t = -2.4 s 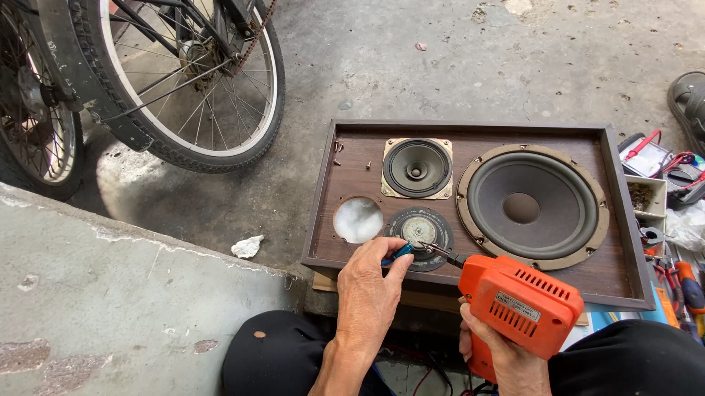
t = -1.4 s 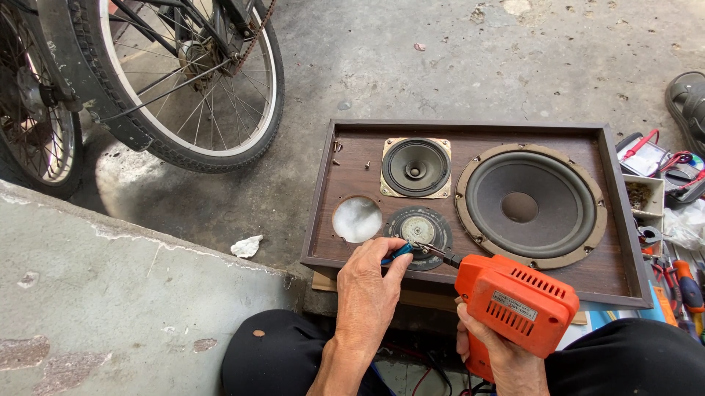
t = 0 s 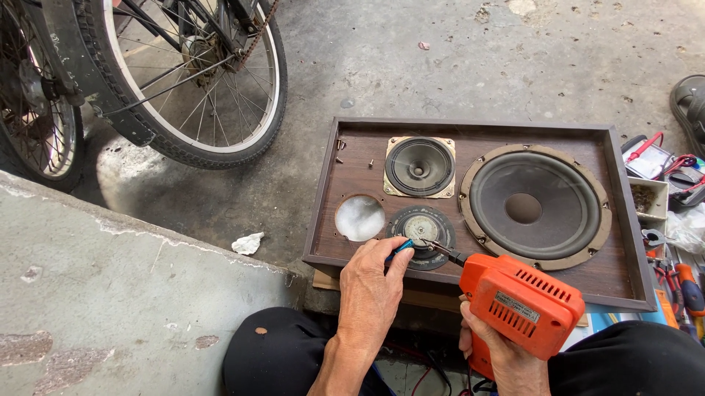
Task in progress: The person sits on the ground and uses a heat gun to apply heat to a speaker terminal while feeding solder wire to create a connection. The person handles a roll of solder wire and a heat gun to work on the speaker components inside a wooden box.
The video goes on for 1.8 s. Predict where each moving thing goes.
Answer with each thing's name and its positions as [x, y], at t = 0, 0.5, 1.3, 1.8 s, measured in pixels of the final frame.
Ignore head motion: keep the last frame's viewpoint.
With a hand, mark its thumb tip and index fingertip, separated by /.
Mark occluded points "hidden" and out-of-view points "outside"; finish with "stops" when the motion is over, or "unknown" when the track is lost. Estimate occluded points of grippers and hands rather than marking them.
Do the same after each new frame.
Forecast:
right hand: [458, 312]/[470, 301] [459, 307]/[482, 263] [470, 296]/[468, 289] [468, 307]/[497, 260]

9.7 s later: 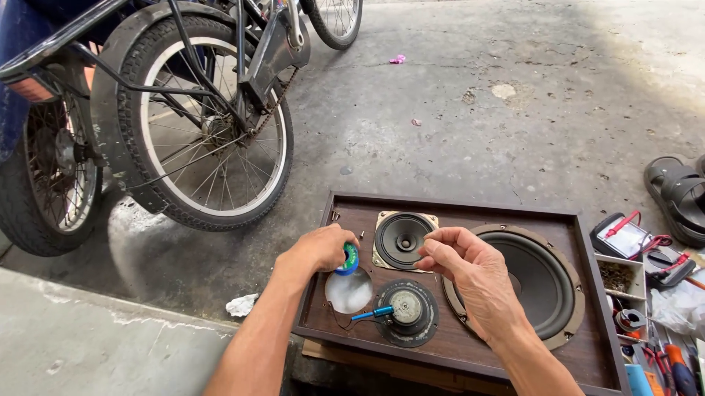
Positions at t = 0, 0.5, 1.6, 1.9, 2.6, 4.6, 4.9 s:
blue spool of solder wire: [346, 259] [353, 238] [353, 231] stops
left hand: [330, 249]/[357, 246] [346, 234]/[362, 224] [384, 272]/[393, 267] [391, 269]/[402, 264] [397, 269]/[400, 267] [393, 292]/[391, 292] [385, 293]/[384, 298]
right hand: [427, 244]/[424, 246] [422, 244]/[419, 247] [415, 268]/[413, 260] [404, 261]/[402, 256] [460, 274]/[470, 251] unknown

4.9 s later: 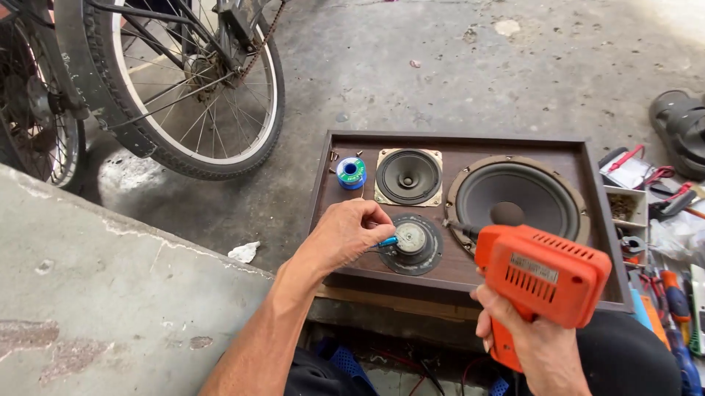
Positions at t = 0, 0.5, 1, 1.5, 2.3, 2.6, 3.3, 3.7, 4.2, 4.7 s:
orange soldering gun: [536, 275] [493, 305] [491, 308] [490, 307] [494, 308] [495, 307] [516, 294] [525, 297] [525, 298] [515, 302]
left hand: [389, 231]/[387, 236] [391, 232]/[389, 239] [389, 231]/[388, 239] [390, 232]/[388, 239] [393, 234]/[390, 240] [391, 232]/[387, 240] [337, 203]/[336, 169] [391, 257]/[385, 234] [376, 244]/[362, 259] [372, 244]/[382, 238]
right hand: [484, 290]/[478, 277] [448, 309]/[471, 266] [445, 308]/[460, 281] [443, 310]/[460, 277] [447, 312]/[469, 274] [448, 314]/[468, 272] [466, 307]/[480, 265] [471, 306]/[485, 260] [467, 306]/[485, 253] [458, 307]/[467, 269]

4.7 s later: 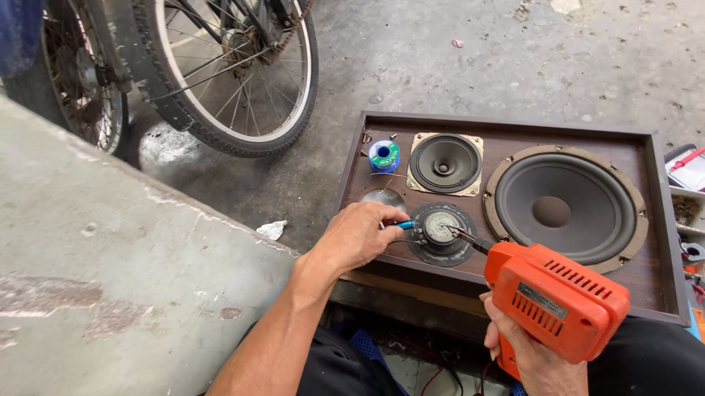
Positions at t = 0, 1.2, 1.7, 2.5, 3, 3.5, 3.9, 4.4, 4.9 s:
orange soldering gun: [551, 299] [537, 315] [495, 306] [486, 296] [472, 295] [489, 274] [573, 211] [643, 219] [630, 219]
left hand: [401, 229]/[412, 223] [398, 236]/[405, 226] [386, 231]/[390, 222] [381, 228]/[389, 229] [384, 230]/[390, 228] [386, 230]/[392, 227] [393, 229]/[396, 216] [455, 245]/[414, 217] [427, 242]/[443, 206]
right hand: [487, 299]/[500, 261] [493, 299]/[511, 318] [454, 320]/[475, 272] [439, 305]/[473, 262] [433, 303]/[448, 269] [481, 282]/[483, 247] [519, 236]/[517, 253] [575, 233]/[564, 247] [569, 237]/[555, 248]

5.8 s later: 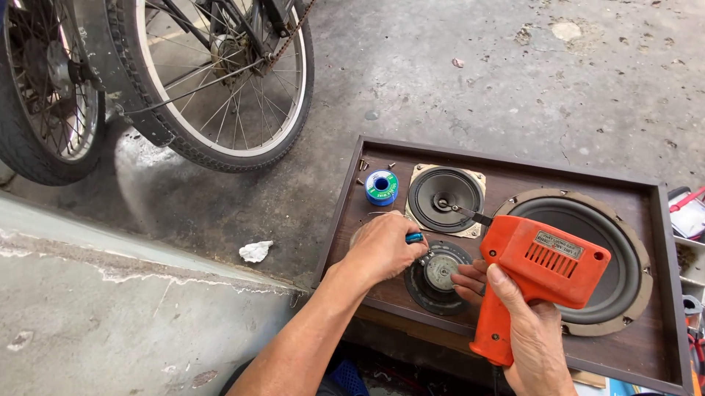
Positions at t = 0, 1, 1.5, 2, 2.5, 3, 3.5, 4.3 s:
orange soldering gun: [542, 266] [542, 265] [568, 281] [577, 290] [576, 291] [575, 293] [561, 287] [569, 276]
left hand: [424, 246]/[423, 249] [421, 245]/[403, 258] [420, 245]/[411, 259] [425, 248]/[425, 246] [423, 247]/[418, 257] [422, 247]/[422, 256] [422, 246]/[417, 258] [415, 250]/[422, 244]
right hand: [493, 267]/[482, 256] [491, 265]/[486, 259] [512, 285]/[498, 281] [526, 298]/[511, 293] [525, 303]/[511, 295] [522, 304]/[511, 294] [507, 290]/[499, 284] [513, 281]/[504, 275]

